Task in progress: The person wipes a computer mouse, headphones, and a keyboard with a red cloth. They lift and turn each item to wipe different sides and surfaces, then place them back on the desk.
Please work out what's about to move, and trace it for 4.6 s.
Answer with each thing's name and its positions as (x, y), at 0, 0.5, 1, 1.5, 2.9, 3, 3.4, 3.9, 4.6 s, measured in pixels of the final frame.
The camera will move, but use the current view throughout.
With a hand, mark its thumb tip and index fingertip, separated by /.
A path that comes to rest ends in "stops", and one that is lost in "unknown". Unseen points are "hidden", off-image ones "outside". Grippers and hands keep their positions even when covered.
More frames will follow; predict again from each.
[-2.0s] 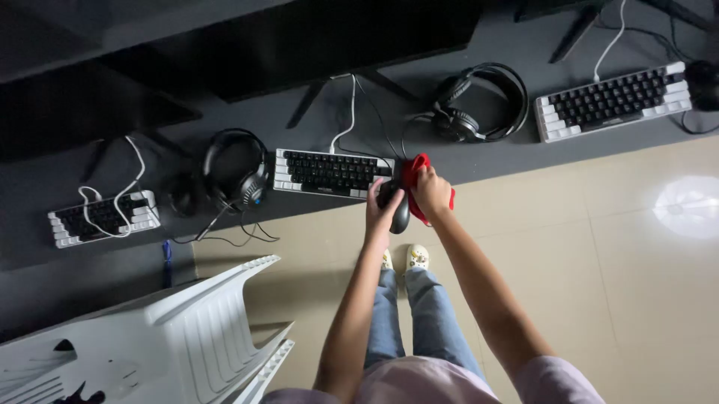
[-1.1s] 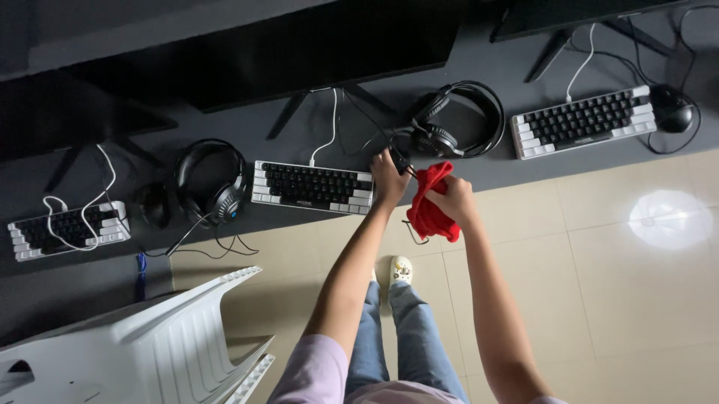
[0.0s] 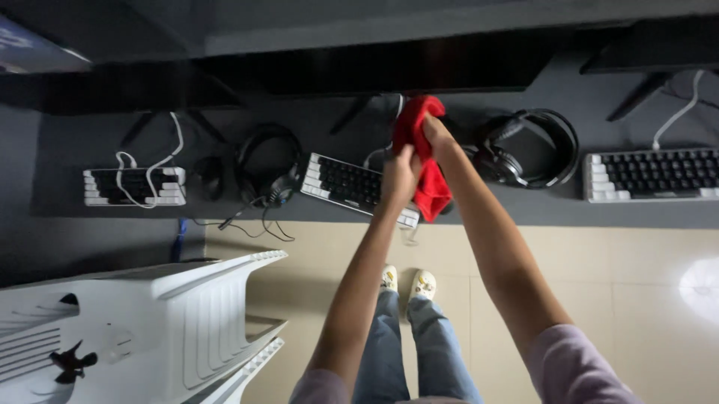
red cloth: (422, 155) (418, 164) (426, 191) (456, 241) (433, 186) (426, 183) (425, 193) (441, 230) (449, 232)
left hand: (417, 156)/(414, 149) (394, 141)/(395, 140) (422, 139)/(422, 141) (416, 144)/(418, 139) (426, 180)/(424, 177) (424, 182)/(423, 182) (423, 150)/(421, 150) (424, 146)/(427, 148) (437, 200)/(444, 201)
right hand: (421, 114)/(412, 115) (421, 130)/(411, 128) (435, 168)/(423, 161) (462, 222)/(449, 216) (438, 164)/(429, 161) (431, 160)/(422, 158) (434, 160)/(422, 160) (451, 210)/(440, 206) (455, 229)/(444, 223)

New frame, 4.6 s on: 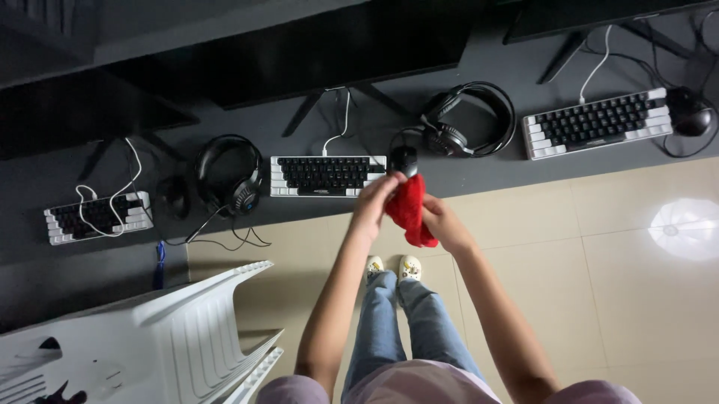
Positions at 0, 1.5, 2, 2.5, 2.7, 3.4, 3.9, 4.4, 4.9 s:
red cloth: (410, 209) (413, 204) (411, 196) (410, 193) (408, 176) (404, 220) (401, 177) (414, 174) (432, 201)
left hand: (392, 180)/(400, 180) (395, 187)/(408, 182) (304, 169)/(322, 158) (384, 191)/(391, 186) (368, 188)/(380, 190) (376, 207)/(385, 210) (369, 210)/(377, 213) (371, 184)/(383, 183) (389, 157)/(386, 144)
right hand: (414, 205)/(403, 201) (413, 209)/(409, 207) (412, 208)/(404, 202) (407, 207)/(404, 198) (411, 192)/(407, 182) (419, 203)/(409, 199) (414, 155)/(405, 153) (433, 150)/(423, 145) (455, 194)/(445, 186)

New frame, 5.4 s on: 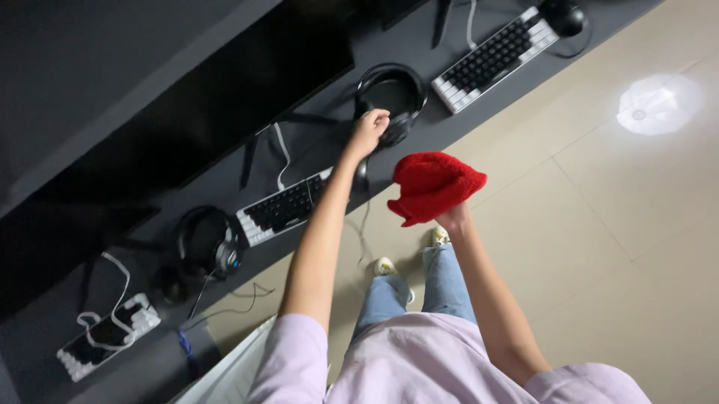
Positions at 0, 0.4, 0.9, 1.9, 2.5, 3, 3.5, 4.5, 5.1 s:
red cloth: (434, 185) (442, 184) (413, 182) (465, 165) (416, 181) (417, 207) (431, 139) (452, 151) (434, 162)
black headset with microphone: (390, 103) (374, 116) (377, 116) (328, 179) (370, 161) (406, 140) (434, 214) (387, 167) (396, 163)
left hand: (385, 117)/(386, 112) (398, 151)/(385, 131) (410, 132)/(399, 124) (311, 169)/(324, 152) (375, 170)/(393, 152) (363, 174)/(404, 158) (414, 216)/(417, 190) (441, 176)/(417, 145) (405, 173)/(408, 154)
right hand: (457, 172)/(428, 164) (458, 163)/(430, 163) (416, 160)/(397, 163) (476, 163)/(454, 153) (404, 182)/(400, 159) (422, 201)/(396, 171) (426, 93)/(405, 112) (437, 151)/(438, 124) (439, 167)/(443, 140)

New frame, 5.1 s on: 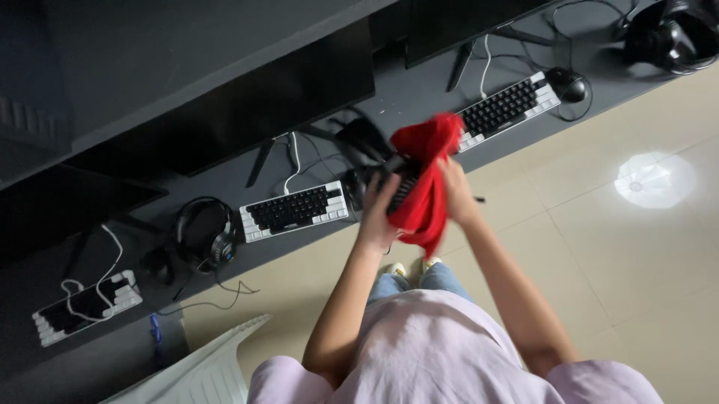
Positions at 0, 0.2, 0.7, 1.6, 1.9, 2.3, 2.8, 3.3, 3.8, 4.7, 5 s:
red cloth: (426, 180) (451, 191) (415, 207) (412, 221) (396, 200) (404, 201) (456, 208) (465, 181) (408, 182) (413, 174) (420, 177)
black headset with microphone: (380, 159) (400, 171) (402, 155) (420, 168) (398, 140) (415, 139) (421, 152) (390, 143) (429, 139) (418, 122) (435, 125)
left hand: (393, 178)/(400, 163) (413, 186)/(407, 166) (407, 177)/(387, 168) (378, 181)/(370, 176) (358, 162)/(356, 157) (381, 162)/(377, 164) (376, 171)/(407, 167) (352, 169)/(367, 156) (381, 171)/(379, 155) (374, 160)/(376, 149) (377, 160)/(390, 147)
right hand: (429, 185)/(437, 160) (432, 172)/(422, 176) (412, 185)/(407, 184) (381, 200)/(379, 177) (389, 226)/(383, 203) (393, 212)/(393, 194) (472, 158)/(457, 142) (440, 166)/(428, 155) (401, 176)/(391, 168) (402, 202)/(397, 191) (395, 205)/(405, 175)

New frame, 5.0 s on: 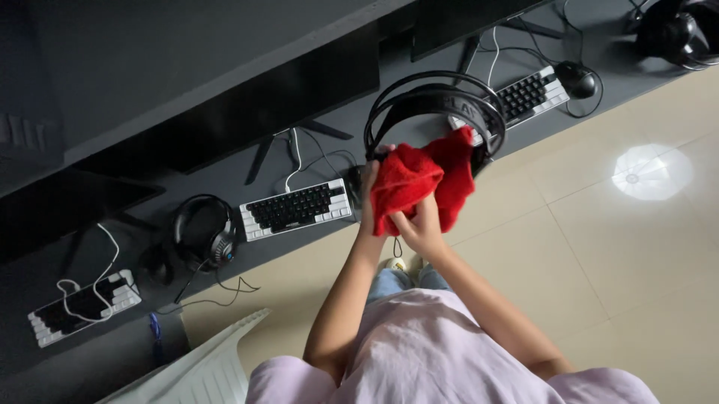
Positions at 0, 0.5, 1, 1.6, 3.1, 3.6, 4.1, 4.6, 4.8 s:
red cloth: (418, 182) (433, 182) (460, 188) (441, 169) (435, 179) (433, 187) (441, 182) (440, 178) (458, 190)
black headset with microphone: (434, 129) (445, 134) (417, 157) (420, 183) (417, 193) (419, 196) (418, 193) (404, 193) (386, 182)
left hand: (374, 164)/(388, 151) (395, 175)/(391, 155) (411, 186)/(390, 167) (415, 210)/(405, 172) (417, 207)/(412, 189) (413, 218)/(410, 192) (422, 214)/(408, 180) (402, 194)/(388, 174) (376, 175)/(367, 169)
right hand: (393, 210)/(402, 179) (418, 193)/(420, 170) (493, 182)/(472, 161) (425, 203)/(424, 179) (442, 199)/(435, 190) (424, 207)/(425, 193) (436, 196)/(431, 181) (434, 195)/(431, 176) (459, 202)/(461, 177)

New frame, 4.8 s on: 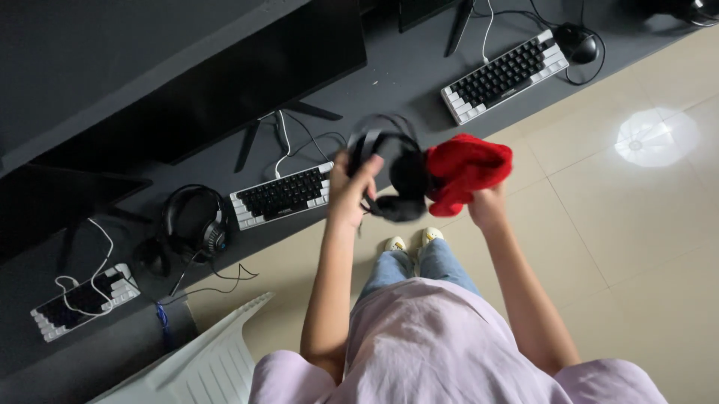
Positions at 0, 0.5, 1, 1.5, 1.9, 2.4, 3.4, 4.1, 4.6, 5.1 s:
red cloth: (465, 171) (418, 181) (421, 189) (433, 178) (429, 183) (413, 190) (383, 169) (385, 158) (353, 173) (397, 154)
black headset with microphone: (388, 168) (378, 162) (394, 142) (385, 137) (324, 163) (235, 203) stops
black and white keyboard: (504, 76) (504, 76) (504, 76) (504, 76) (504, 76) (383, 162) (323, 206) (291, 206) (294, 192) (287, 195)
left hand: (378, 160)/(368, 154) (366, 122)/(374, 119) (416, 134)/(396, 123) (414, 141)/(394, 126) (362, 159)/(344, 146) (357, 201)/(339, 158) (370, 219)/(320, 177) (351, 226)/(300, 183) (347, 219)/(300, 175) (347, 227)/(300, 177)
right hand: (466, 183)/(469, 157) (417, 182)/(418, 164) (450, 167)/(429, 163) (465, 162)/(441, 154) (456, 174)/(426, 162) (436, 180)/(409, 172) (367, 167)/(362, 154) (381, 169)/(381, 148) (334, 215)/(331, 184) (391, 149)/(394, 135)

